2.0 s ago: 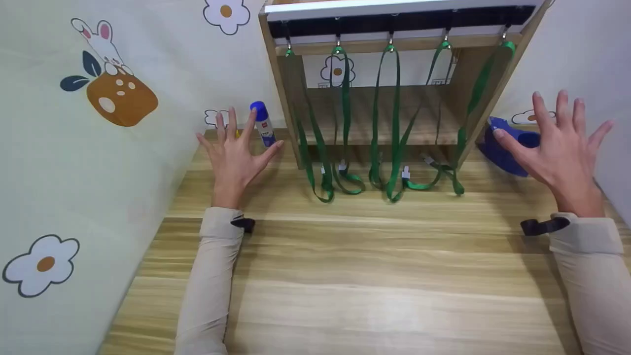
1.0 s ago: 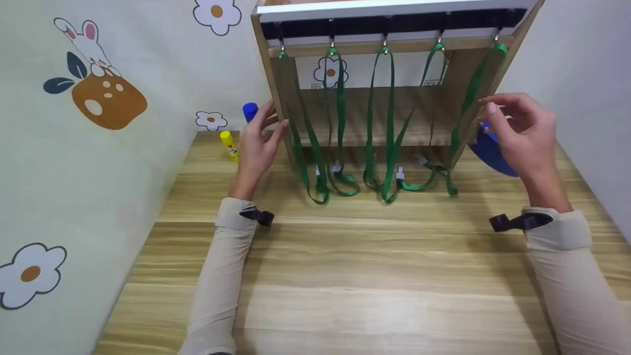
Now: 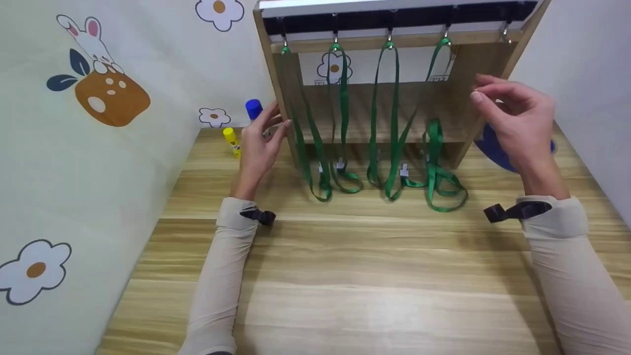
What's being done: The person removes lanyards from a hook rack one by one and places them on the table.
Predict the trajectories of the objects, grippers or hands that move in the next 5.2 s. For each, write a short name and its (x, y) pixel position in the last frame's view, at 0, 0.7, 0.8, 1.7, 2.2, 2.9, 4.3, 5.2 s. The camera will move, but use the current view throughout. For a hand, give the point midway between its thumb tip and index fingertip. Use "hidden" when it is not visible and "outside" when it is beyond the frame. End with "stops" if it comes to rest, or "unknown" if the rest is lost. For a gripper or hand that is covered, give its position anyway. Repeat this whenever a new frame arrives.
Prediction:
green lanyard: (438, 173) (439, 189) (439, 189) (438, 185) (463, 145) (486, 144) (462, 156) (500, 175)
right hand: (474, 98) (437, 154) (433, 159) (425, 167) (472, 130) (510, 121) (477, 143) (507, 151)

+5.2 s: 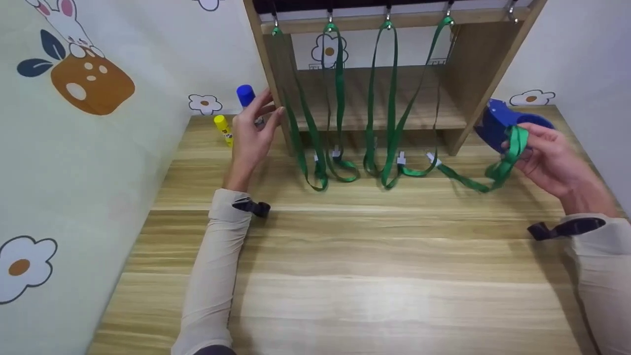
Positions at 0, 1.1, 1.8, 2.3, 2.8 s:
green lanyard: (501, 163) (459, 191) (480, 181) (487, 177) (486, 177)
right hand: (508, 137) (442, 175) (470, 169) (481, 166) (468, 126)

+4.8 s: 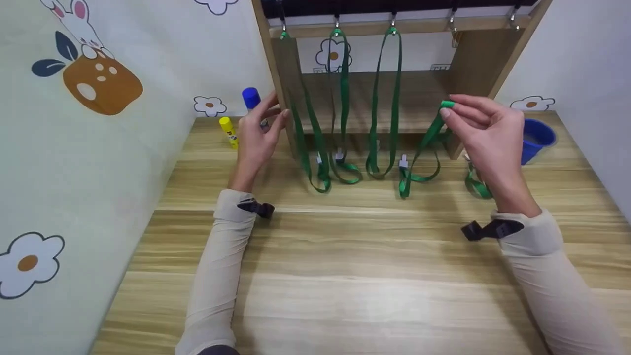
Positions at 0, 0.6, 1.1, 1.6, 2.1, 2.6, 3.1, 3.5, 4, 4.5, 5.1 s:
green lanyard: (426, 144) (422, 150) (448, 167) (444, 185) (423, 187) (421, 190) (424, 191) (439, 184) (433, 185) stops
right hand: (443, 108) (439, 118) (448, 136) (430, 170) (411, 169) (404, 179) (410, 181) (433, 168) (438, 146) (393, 119) (369, 110)

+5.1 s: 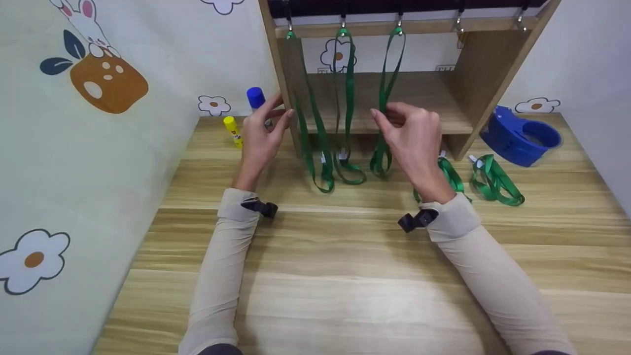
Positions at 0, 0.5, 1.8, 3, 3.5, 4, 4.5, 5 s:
green lanyard: (384, 106) (391, 99) (392, 163) (398, 179) (391, 177) (385, 178) (389, 179) (385, 187)
right hand: (374, 111) (383, 109) (393, 155) (388, 164) (381, 161) (384, 164) (393, 162) (393, 153)

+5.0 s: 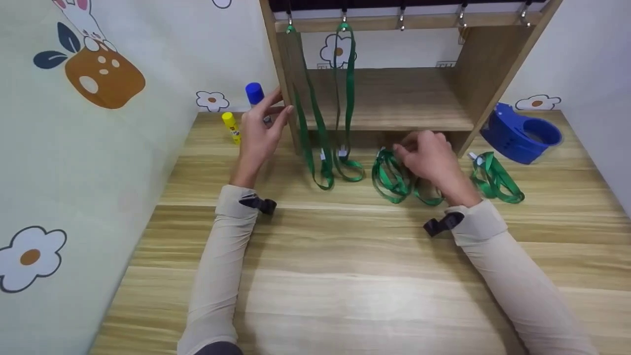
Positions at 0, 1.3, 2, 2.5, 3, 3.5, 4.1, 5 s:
green lanyard: (346, 105) (349, 99) (348, 162) (345, 164) (349, 164) (353, 171) (342, 183) (345, 171)
right hand: (393, 150) (345, 112) (347, 146) (345, 148) (350, 149) (350, 157) (337, 181) (339, 157)

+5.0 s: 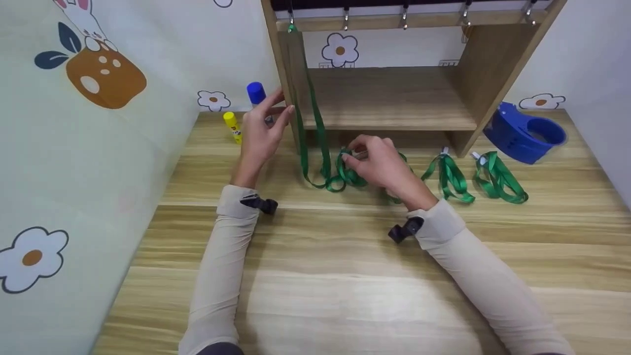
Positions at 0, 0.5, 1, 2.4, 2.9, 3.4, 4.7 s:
green lanyard: (310, 112) (310, 112) (310, 112) (316, 114) (297, 100) (273, 130) (290, 147)
left hand: (286, 101) (285, 101) (286, 101) (316, 102) (297, 93) (262, 87) (283, 114)
right hand: (341, 157) (400, 117) (504, 86) (493, 95) stops

